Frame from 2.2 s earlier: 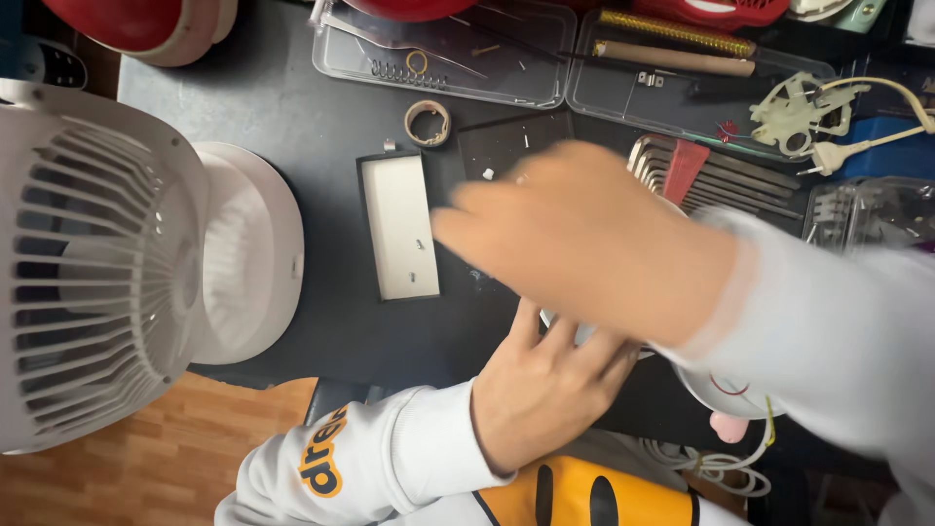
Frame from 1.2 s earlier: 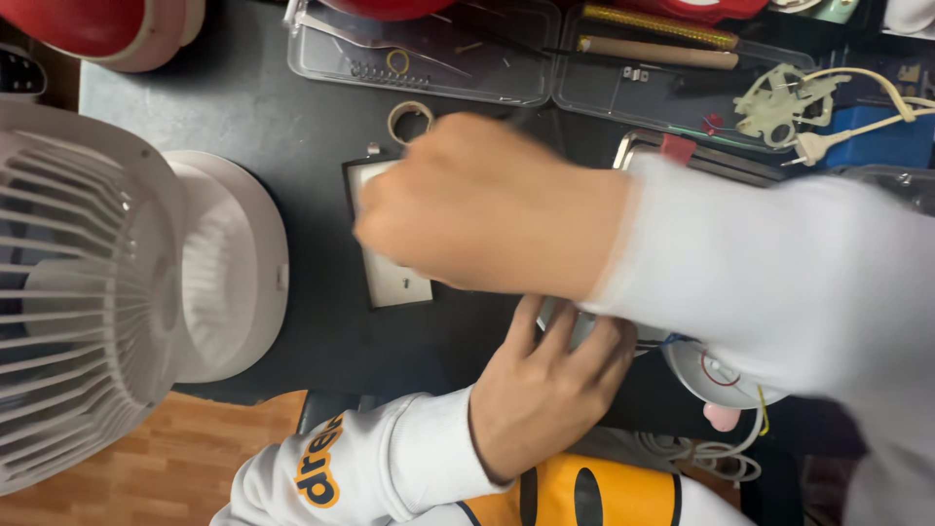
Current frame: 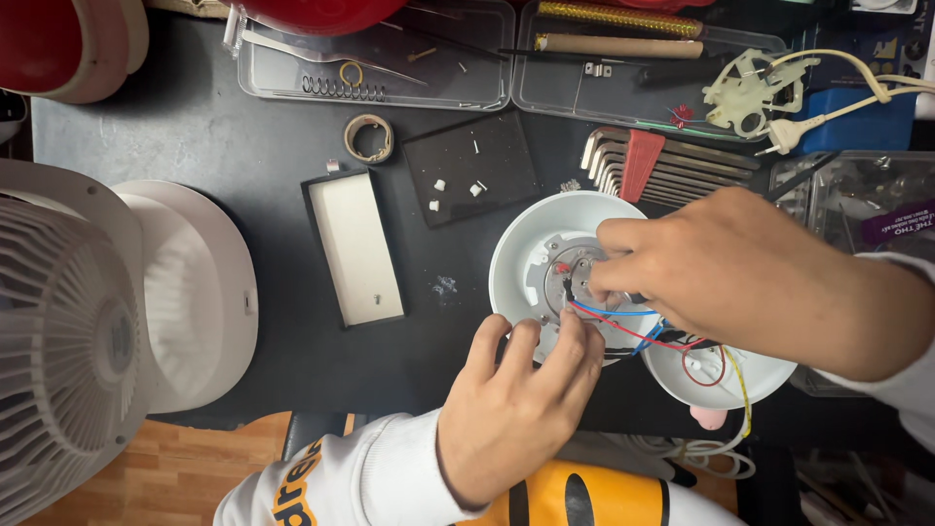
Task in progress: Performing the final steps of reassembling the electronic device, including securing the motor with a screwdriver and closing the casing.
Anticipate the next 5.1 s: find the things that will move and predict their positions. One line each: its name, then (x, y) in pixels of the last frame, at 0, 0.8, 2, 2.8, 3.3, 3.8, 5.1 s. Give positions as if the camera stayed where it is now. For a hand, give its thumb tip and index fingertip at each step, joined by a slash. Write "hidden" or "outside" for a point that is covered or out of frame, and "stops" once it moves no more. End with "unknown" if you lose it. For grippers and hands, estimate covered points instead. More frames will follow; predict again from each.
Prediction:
black screwdriver with green indicator light: (789, 184) (788, 192) (800, 201) (836, 310) (683, 294) (828, 232) (813, 243)
right hand: (691, 272)/(632, 292) (677, 273)/(621, 291) (668, 286)/(636, 290) (849, 350)/(793, 273) (655, 326)/(703, 280) (686, 290)/(646, 301) (657, 302)/(632, 303)

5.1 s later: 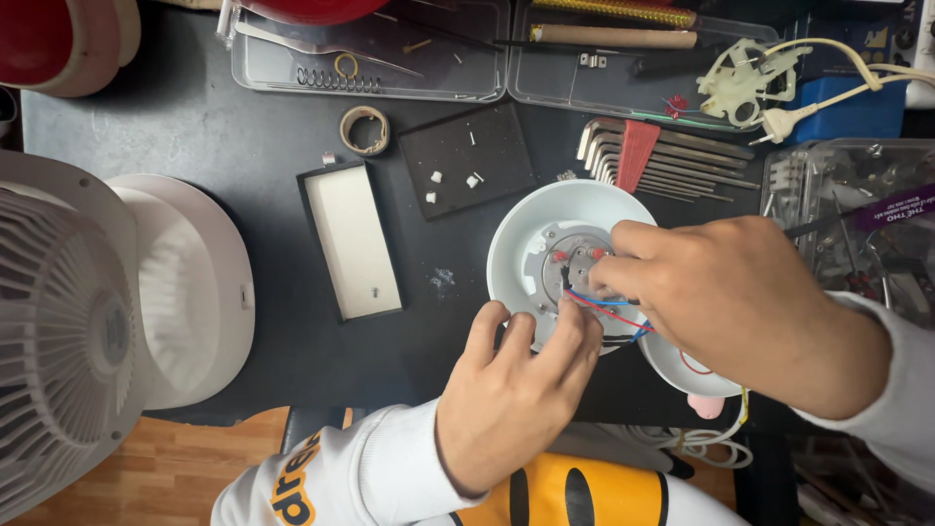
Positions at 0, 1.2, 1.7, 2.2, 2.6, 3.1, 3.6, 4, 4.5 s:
black screwdriver with green indicator light: (804, 229) (849, 238) (692, 282) (674, 291) (658, 280) (689, 296) (681, 266) (685, 278) (683, 301)
right hand: (651, 291)/(626, 293) (800, 266)/(783, 206) (662, 317)/(703, 281) (649, 329)/(672, 282) (644, 325)/(681, 315) (712, 340)/(718, 326) (704, 312)/(729, 253) (713, 324)/(747, 290) (717, 340)/(719, 308)

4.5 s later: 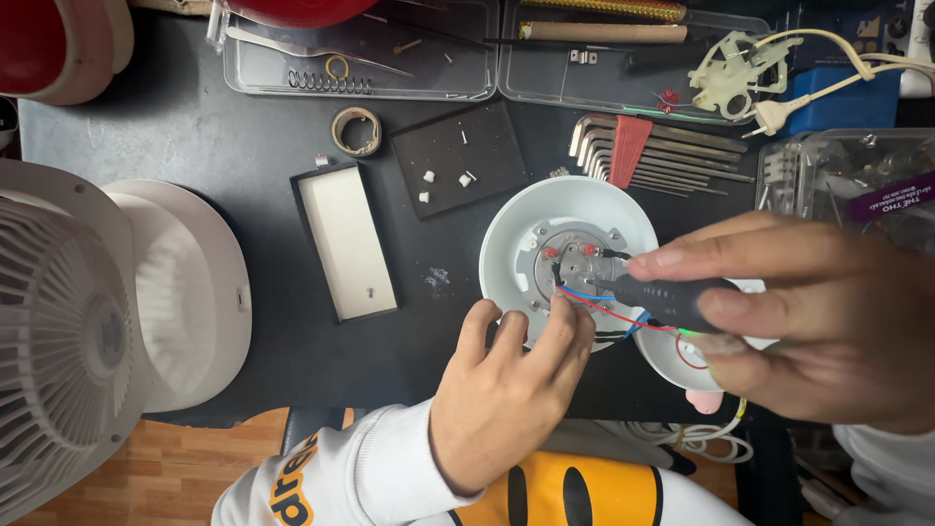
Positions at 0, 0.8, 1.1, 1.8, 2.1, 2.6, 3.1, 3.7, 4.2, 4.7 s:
black screwdriver with green indicator light: (666, 300) (661, 284) (663, 284) (670, 298) (671, 296) (658, 327) (659, 327) (665, 330) (664, 314) (669, 314)
right hand: (703, 338)/(700, 306) (718, 305)/(710, 286) (709, 317)/(725, 291) (704, 340)/(710, 298) (690, 336)/(710, 334) (658, 389)/(700, 372) (713, 375)/(692, 347) (706, 390)/(709, 354) (703, 364)/(703, 334) (710, 375)/(718, 338)

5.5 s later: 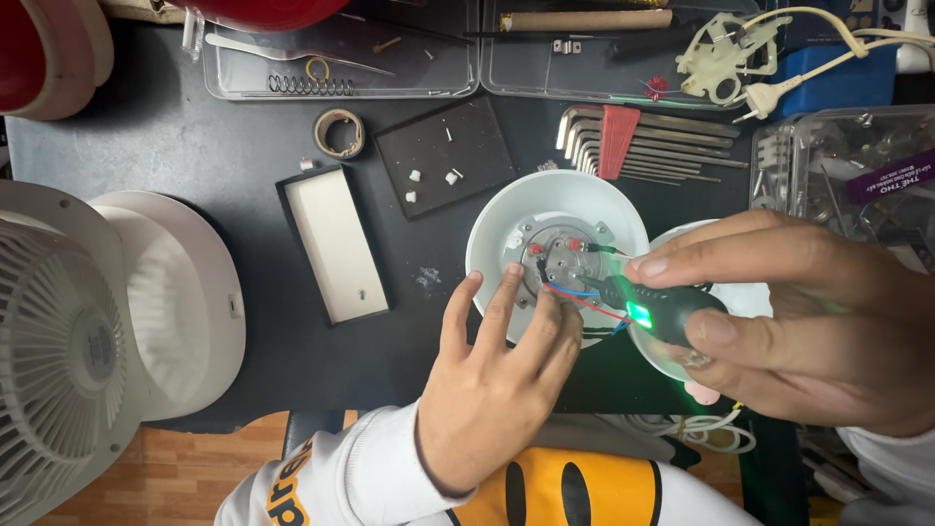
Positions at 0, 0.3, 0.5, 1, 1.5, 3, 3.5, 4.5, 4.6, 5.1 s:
right hand: (693, 341)/(682, 317) (698, 364)/(683, 332) (670, 349)/(704, 321) (699, 363)/(692, 324) (685, 353)/(689, 318) (709, 360)/(703, 323) (712, 362)/(681, 321) (674, 356)/(652, 298) (687, 384)/(681, 325) (701, 359)/(680, 324)

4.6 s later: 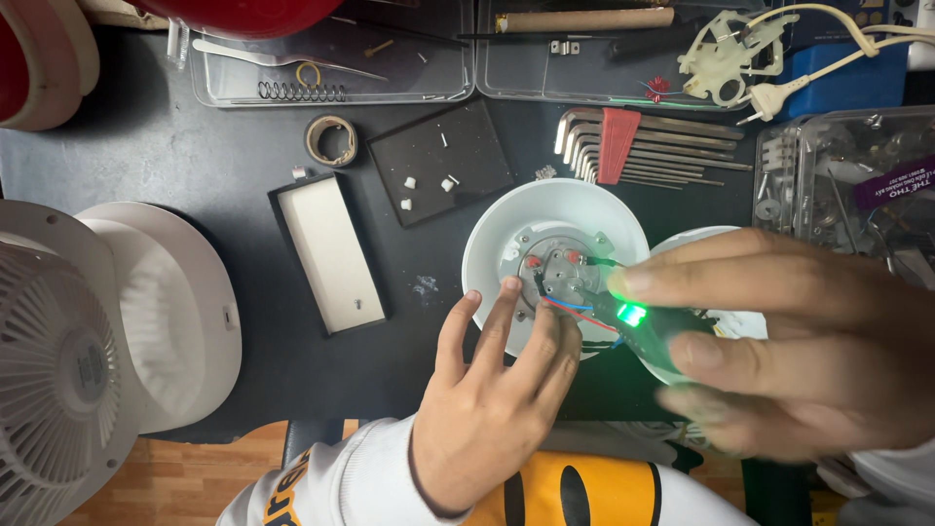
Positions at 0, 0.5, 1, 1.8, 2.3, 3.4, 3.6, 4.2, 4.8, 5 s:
black screwdriver with green indicator light: (652, 332) (657, 326) (652, 321) (649, 327) (651, 319) (654, 341) (650, 327) (645, 326) (460, 241) (423, 224)
right hand: (689, 408)/(683, 353) (704, 382)/(682, 348) (694, 368)/(689, 352) (672, 367)/(689, 359) (684, 361)/(699, 335) (722, 413)/(695, 359) (664, 392)/(694, 358) (665, 391)/(710, 359) (635, 298)/(606, 250) (376, 273)/(379, 290)

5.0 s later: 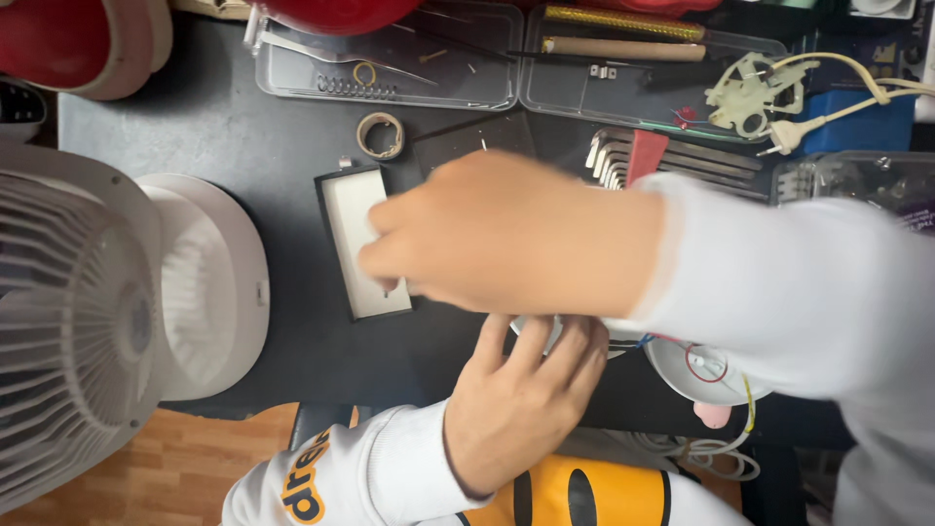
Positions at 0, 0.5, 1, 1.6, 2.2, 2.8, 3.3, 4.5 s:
black screwdriver with green indicator light: (468, 220) (399, 189) (439, 151) (825, 155) (802, 187) (783, 213) (790, 220) (850, 277)
left hand: (582, 346)/(590, 318) (563, 350)/(566, 377) (590, 345)/(584, 345) (576, 351)/(593, 317) stops
right hand: (429, 256)/(430, 272) (394, 276)/(392, 304) (370, 255)/(380, 284) (713, 269)/(643, 274) (638, 264)/(633, 280) (642, 277)/(615, 277) (589, 287)/(607, 277) (876, 343)/(845, 259)

